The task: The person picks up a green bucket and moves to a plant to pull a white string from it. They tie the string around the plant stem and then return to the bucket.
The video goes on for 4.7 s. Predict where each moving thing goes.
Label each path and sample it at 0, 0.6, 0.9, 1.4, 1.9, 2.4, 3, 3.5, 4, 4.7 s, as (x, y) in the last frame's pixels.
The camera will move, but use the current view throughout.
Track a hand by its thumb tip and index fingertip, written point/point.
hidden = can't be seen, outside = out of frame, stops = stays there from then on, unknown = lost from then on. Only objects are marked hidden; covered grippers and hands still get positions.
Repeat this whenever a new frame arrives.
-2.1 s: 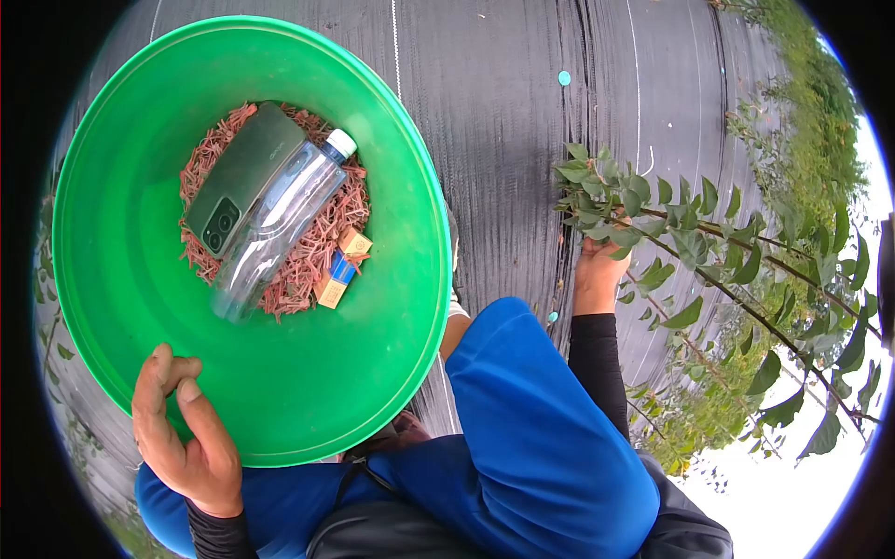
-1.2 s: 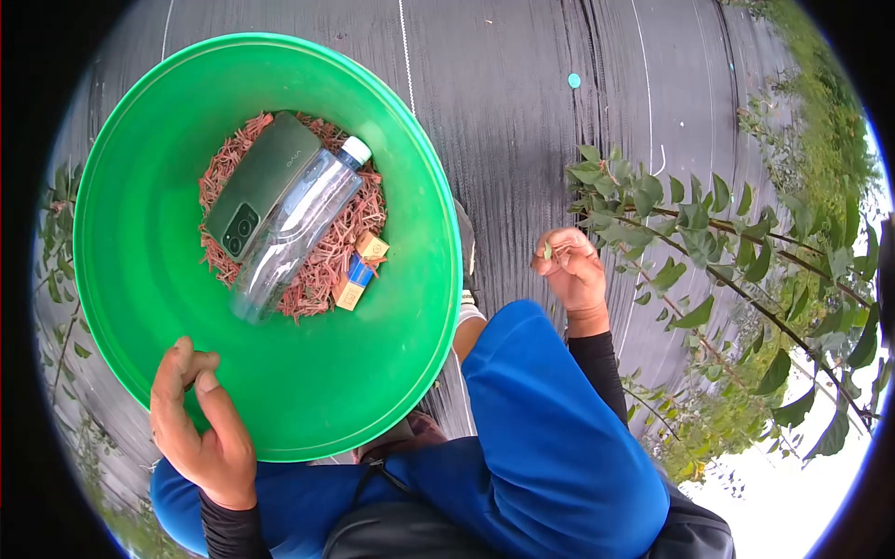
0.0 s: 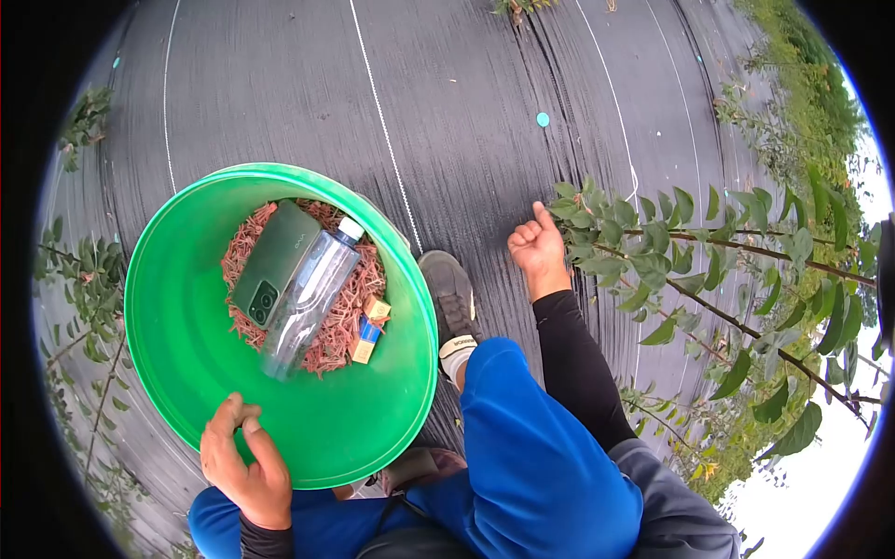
right hand: (539, 208)/(532, 205) (581, 205)/(567, 197) (571, 202)/(561, 200) (566, 212)/(554, 205) (546, 206)/(544, 199) (577, 205)/(563, 206) (566, 200)/(557, 203) (583, 201)/(564, 201) (561, 203)/(551, 204) (586, 218)/(572, 221)

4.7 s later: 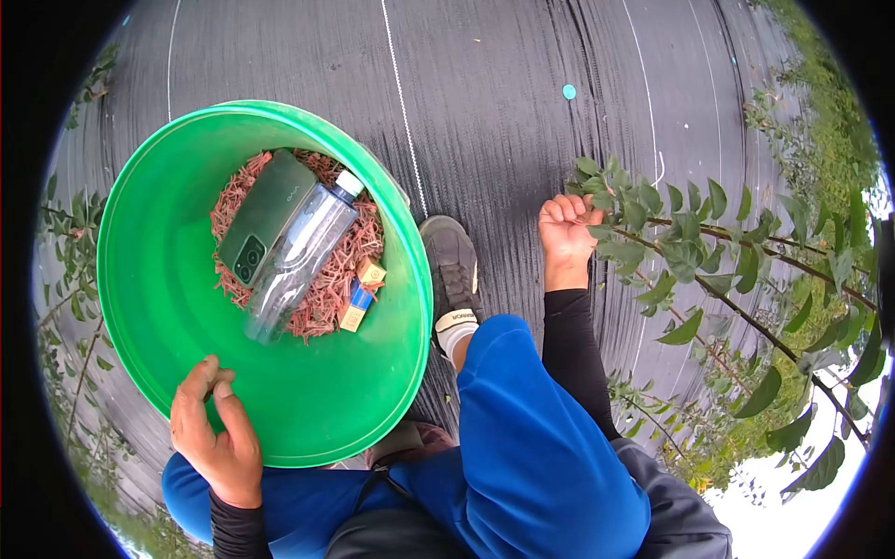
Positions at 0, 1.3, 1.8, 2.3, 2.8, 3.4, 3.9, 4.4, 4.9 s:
bunch of small pink clips: hidden (548, 233) hidden hidden hidden (531, 230) (522, 226) outside outside
right hand: (607, 199)/(591, 201) (571, 219)/(549, 210) (580, 177)/(571, 175) (570, 182)/(572, 187) (575, 182)/(575, 190) (532, 228)/(524, 216) (513, 233)/(511, 224) outside outside

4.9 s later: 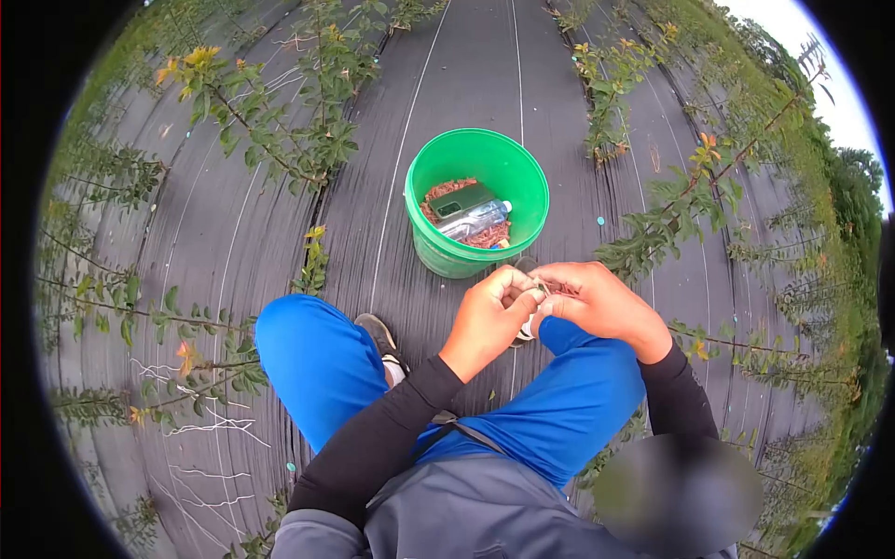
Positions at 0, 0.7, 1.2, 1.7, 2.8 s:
bunch of small pink clips: (548, 288) (530, 275) (499, 284) (495, 284) hidden
left hand: (536, 292)/(532, 291) (484, 323)/(485, 305) (492, 299)/(487, 288) (491, 303)/(490, 298) (476, 344)/(473, 328)
right hand: (546, 304)/(536, 285) (535, 251)/(507, 258) (512, 264)/(490, 266) (501, 269)/(485, 267) (492, 204)/(484, 201)

